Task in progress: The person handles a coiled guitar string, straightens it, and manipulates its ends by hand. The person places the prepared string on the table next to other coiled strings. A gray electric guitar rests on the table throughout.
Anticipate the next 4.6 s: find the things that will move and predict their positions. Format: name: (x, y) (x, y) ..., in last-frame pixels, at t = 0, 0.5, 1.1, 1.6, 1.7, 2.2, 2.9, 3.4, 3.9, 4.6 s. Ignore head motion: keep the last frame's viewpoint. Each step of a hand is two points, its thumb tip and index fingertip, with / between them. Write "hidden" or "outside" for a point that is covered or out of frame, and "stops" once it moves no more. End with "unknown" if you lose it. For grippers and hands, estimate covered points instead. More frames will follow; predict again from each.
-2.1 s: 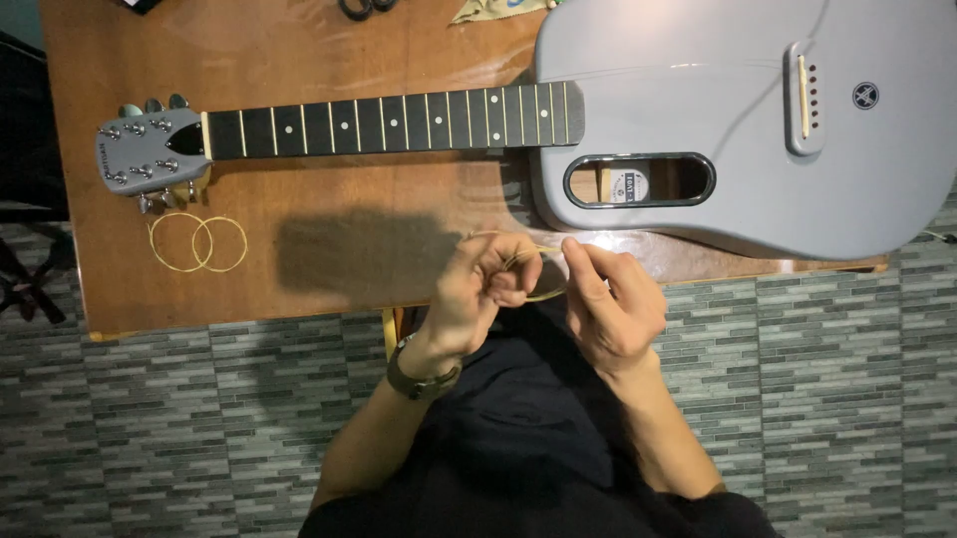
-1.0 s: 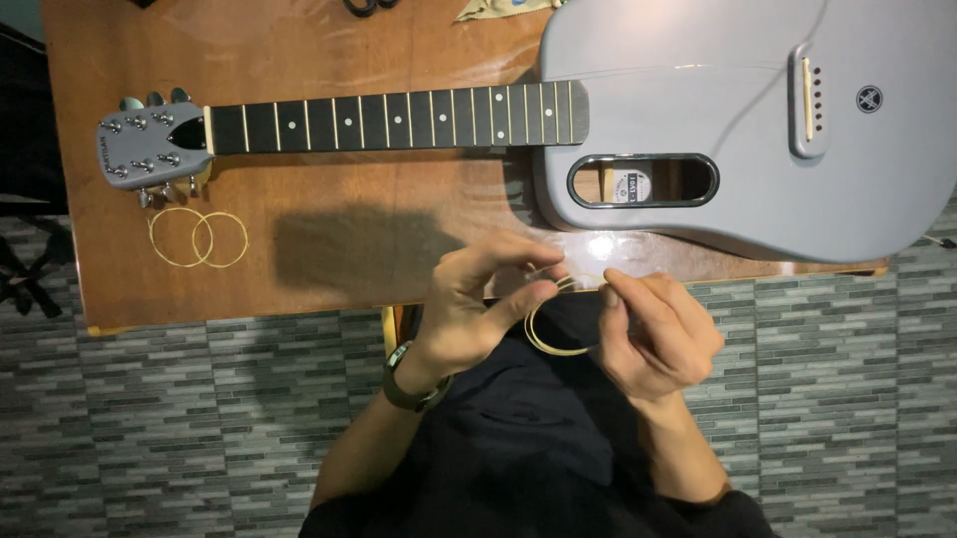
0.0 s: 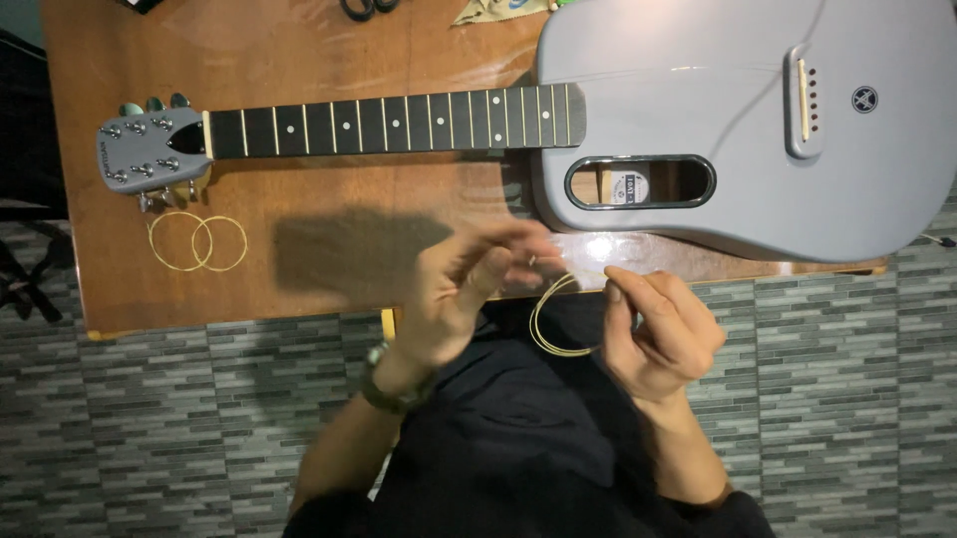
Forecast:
coiled gold guitar string: (570, 315) (560, 312) (537, 322) (554, 315) (556, 320) (546, 339) (567, 321) (557, 331) (557, 305) (547, 299)
left hand: (509, 252)/(544, 232) (569, 272)/(584, 267) (565, 290)/(570, 286) (555, 278)/(552, 269) (558, 269)/(593, 276) (551, 327)/(569, 315) (558, 282)/(585, 275) (554, 313)/(567, 315) (544, 296)/(561, 260) (523, 251)/(533, 262)
right hand: (618, 270)/(608, 271) (612, 281)/(597, 277) (586, 288)/(574, 287) (595, 286)/(591, 282) (593, 291)/(589, 289) (590, 309)/(578, 305) (610, 293)/(599, 283) (598, 293)/(591, 294) (602, 285)/(598, 274) (580, 266)/(577, 258)

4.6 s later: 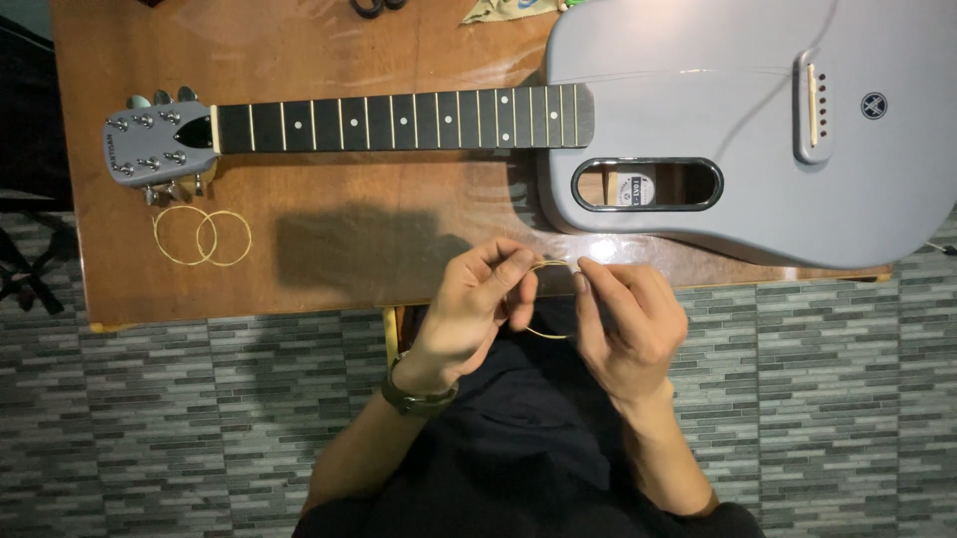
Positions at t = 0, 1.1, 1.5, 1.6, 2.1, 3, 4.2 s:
coiled gold guitar string: (550, 299) (556, 295) (547, 283) (548, 278) (547, 277) (540, 285) (565, 299)
left hand: (527, 251)/(536, 261) (543, 266)/(554, 244) (529, 261)/(544, 230) (527, 262)/(542, 233) (531, 252)/(547, 243) (523, 244)/(513, 284) (550, 256)/(556, 273)
right hand: (584, 267)/(581, 258) (589, 266)/(586, 256) (577, 260)/(574, 249) (588, 258)/(595, 233) (585, 256)/(582, 239) (570, 265)/(562, 254) (590, 266)/(576, 261)

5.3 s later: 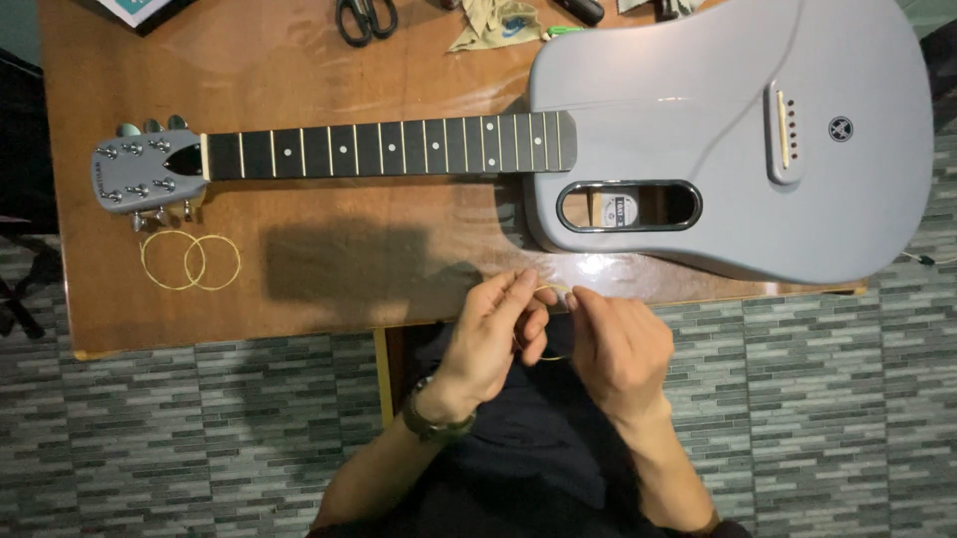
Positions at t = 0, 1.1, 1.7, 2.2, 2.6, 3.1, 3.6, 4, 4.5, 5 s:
left hand: (531, 273)/(552, 296) (542, 286)/(550, 277) (555, 294)/(558, 295) (540, 296)/(551, 283) (544, 315)/(557, 300) (555, 273)/(548, 304) (558, 302)/(566, 289) (553, 299)/(553, 312) (543, 319)/(562, 300) (548, 290)/(552, 277)
right hand: (575, 296)/(571, 293) (588, 289)/(576, 290) (579, 296)/(569, 297) (559, 288)/(556, 291) (577, 288)/(568, 314) (547, 301)/(549, 294) (589, 277)/(580, 284) (566, 281)/(556, 291) (574, 297)/(565, 296) (570, 295)/(575, 280)

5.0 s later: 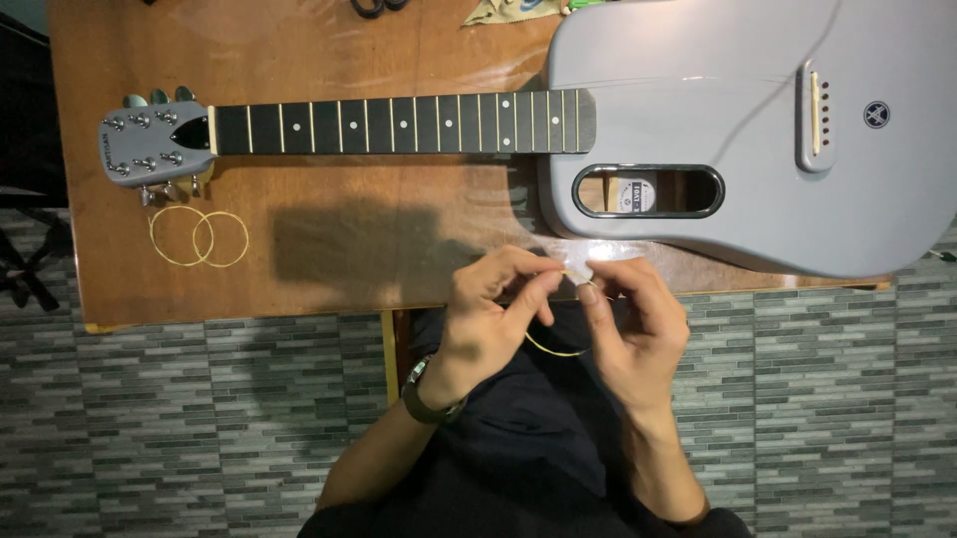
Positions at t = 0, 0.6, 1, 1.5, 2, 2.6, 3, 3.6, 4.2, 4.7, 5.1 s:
coiled gold guitar string: (559, 314) (565, 311) (569, 307) (566, 297) (568, 316) (546, 293) (531, 286) (547, 309) (557, 317) (559, 304) (560, 309)
left hand: (560, 274)/(565, 261) (555, 287)/(541, 233) (562, 273)/(581, 260) (568, 291)/(586, 283) (555, 289)/(568, 284) (534, 264)/(538, 246) (524, 258)/(533, 241) (545, 275)/(550, 268) (558, 289)/(561, 294) (533, 268)/(540, 281) (542, 284)/(551, 269)
right hand: (583, 280)/(589, 265) (594, 276)/(591, 268) (602, 271)/(597, 266) (592, 283)/(581, 274) (581, 287)/(577, 281) (586, 293)/(601, 259) (575, 273)/(566, 264) (563, 274)/(553, 271) (575, 274)/(564, 281) (568, 292)/(579, 268) (589, 280)/(588, 270)

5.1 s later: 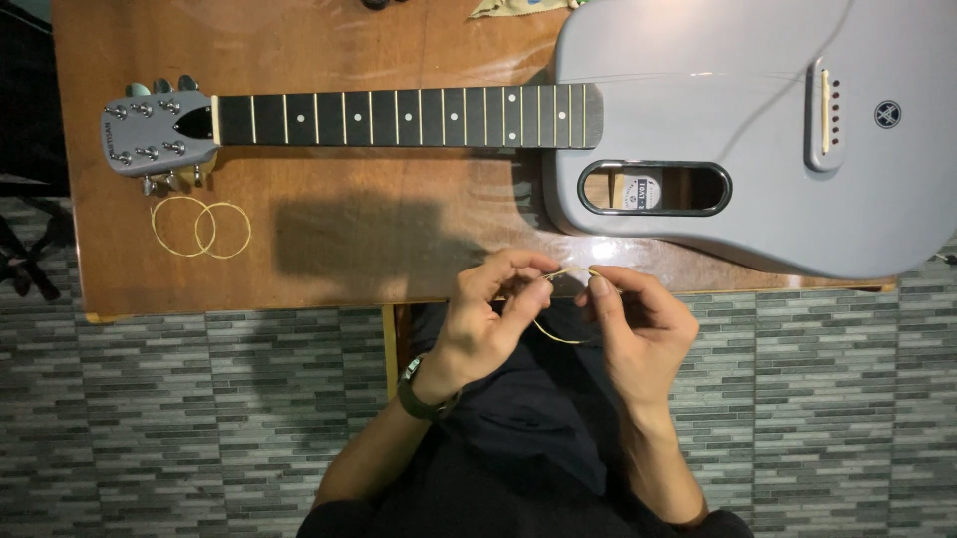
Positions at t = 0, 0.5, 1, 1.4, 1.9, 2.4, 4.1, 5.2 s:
coiled gold guitar string: (567, 306) (437, 255) (344, 231) stops
thin silver guitar string: (701, 73) (701, 73) (701, 73) (691, 72) (678, 71) (666, 70) outside (659, 395)
left hand: (546, 280)/(555, 266) (411, 244)/(407, 239) (279, 216)/(261, 217) (455, 225)/(455, 204) (604, 91)/(643, 50) (650, 87)/(624, 79) (174, 218)/(181, 224) (653, 384)/(658, 378)
right hand: (593, 277)/(592, 267) (589, 281)/(592, 265) (576, 307)/(570, 301) (699, 200)/(699, 201) (667, 66)/(664, 54) (686, 72)/(681, 75) (953, 228)/(955, 212) (648, 399)/(653, 389)

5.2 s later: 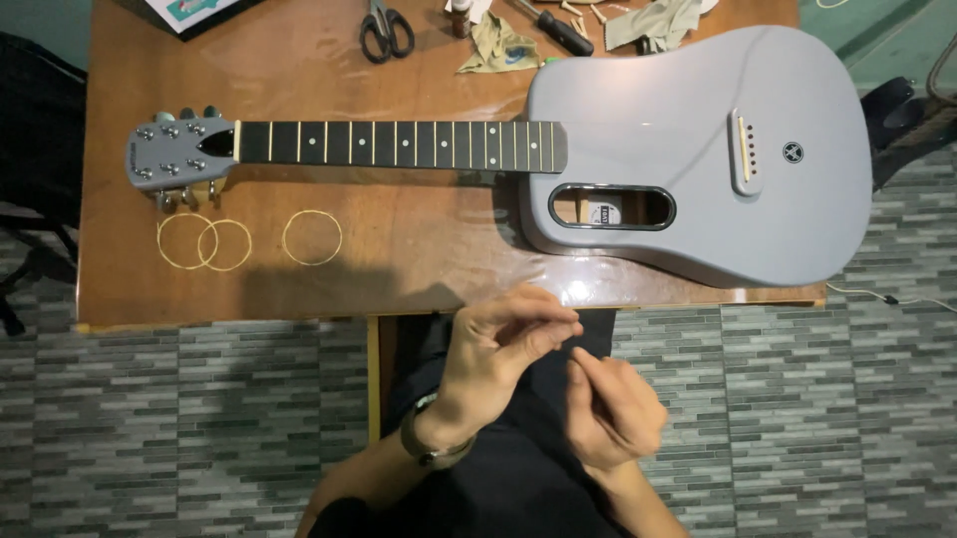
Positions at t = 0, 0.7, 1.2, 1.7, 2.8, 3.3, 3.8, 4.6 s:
thin silver guitar string: (576, 341) (589, 349) (574, 337) (569, 364) (568, 369) (569, 367) (570, 369) (584, 375)
left hand: (569, 329)/(572, 321) (589, 368)/(589, 354) (559, 345)/(563, 337) (548, 351)/(554, 355) (553, 371)/(555, 371) (556, 371)/(555, 366) (559, 365)/(554, 362) (564, 375)/(561, 371)
right hand: (576, 362)/(579, 351) (594, 354)/(598, 352) (597, 348)/(587, 341) (603, 368)/(572, 362) (575, 370)/(569, 368) (585, 371)/(578, 369) (584, 372)/(577, 370) (617, 379)/(594, 349)

